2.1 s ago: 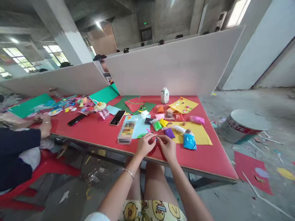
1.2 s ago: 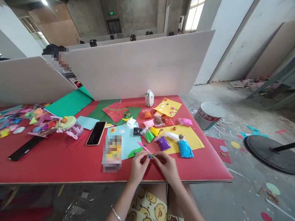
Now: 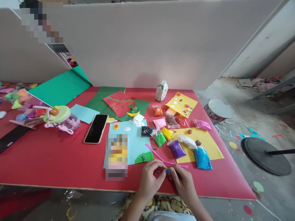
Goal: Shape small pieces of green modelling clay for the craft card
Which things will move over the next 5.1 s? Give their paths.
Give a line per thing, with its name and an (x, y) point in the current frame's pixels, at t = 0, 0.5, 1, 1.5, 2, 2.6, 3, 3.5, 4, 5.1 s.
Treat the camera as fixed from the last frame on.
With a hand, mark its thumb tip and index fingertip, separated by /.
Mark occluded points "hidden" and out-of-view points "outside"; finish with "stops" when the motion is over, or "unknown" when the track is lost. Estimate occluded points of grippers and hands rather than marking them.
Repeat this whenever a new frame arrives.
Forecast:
small piece of green clay: (168, 170) (171, 168) (170, 164) (169, 163) (168, 163) (167, 164) hidden hidden hidden (163, 149)
bag of white clay: (187, 142) (187, 142) (187, 142) (187, 142) (187, 142) (185, 137) (179, 157) (173, 164) (172, 163) (186, 138)
left hand: (165, 168)/(167, 170) (171, 168)/(170, 170) (169, 165)/(170, 165) (166, 163)/(167, 164) (166, 164)/(168, 164) (165, 165)/(170, 164) (167, 158)/(170, 156) (167, 163)/(170, 165) (168, 162)/(170, 160) (165, 149)/(162, 146)
right hand: (170, 167)/(170, 177) (172, 165)/(172, 171) (174, 164)/(172, 164) (174, 163)/(172, 161) (176, 165)/(169, 165) (181, 138)/(182, 130) (176, 160)/(176, 148) (171, 166)/(168, 156) (173, 165)/(169, 157) (173, 149)/(170, 147)

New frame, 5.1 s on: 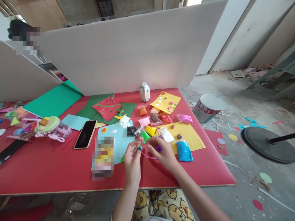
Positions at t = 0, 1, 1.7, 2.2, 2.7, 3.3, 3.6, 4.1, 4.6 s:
small piece of green clay: (140, 146) (147, 145) (158, 134) (160, 134) (153, 143) (140, 160) (139, 162) (141, 160) (143, 157)
left hand: (141, 146)/(140, 144) (147, 147)/(146, 146) (158, 134)/(154, 132) (159, 134)/(159, 134) (149, 143)/(151, 143) (137, 160)/(140, 157) (135, 160)/(137, 161) (140, 159)/(140, 159) (139, 160)/(142, 158)
right hand: (149, 145)/(147, 144) (154, 146)/(153, 143) (161, 135)/(159, 136) (162, 133)/(160, 134) (157, 141)/(152, 143) (141, 156)/(139, 162) (139, 163)/(137, 160) (143, 162)/(139, 159) (143, 156)/(143, 157)

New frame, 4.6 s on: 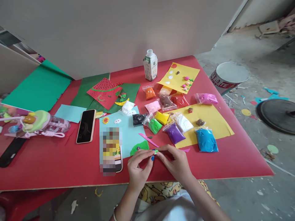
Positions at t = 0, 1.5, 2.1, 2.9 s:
left hand: (151, 155)/(155, 152) (153, 156)/(153, 152) (155, 158)/(158, 157) (154, 157)/(156, 159)
right hand: (156, 152)/(156, 152) (159, 157)/(156, 157) (158, 156)/(158, 160) (160, 156)/(159, 150)

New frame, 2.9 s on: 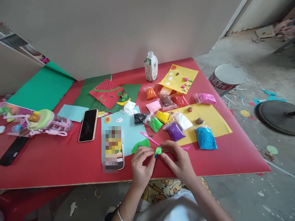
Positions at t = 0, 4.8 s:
left hand: (155, 153)/(157, 155) (191, 158)/(182, 122)
right hand: (161, 153)/(160, 146) (172, 151)/(155, 142)

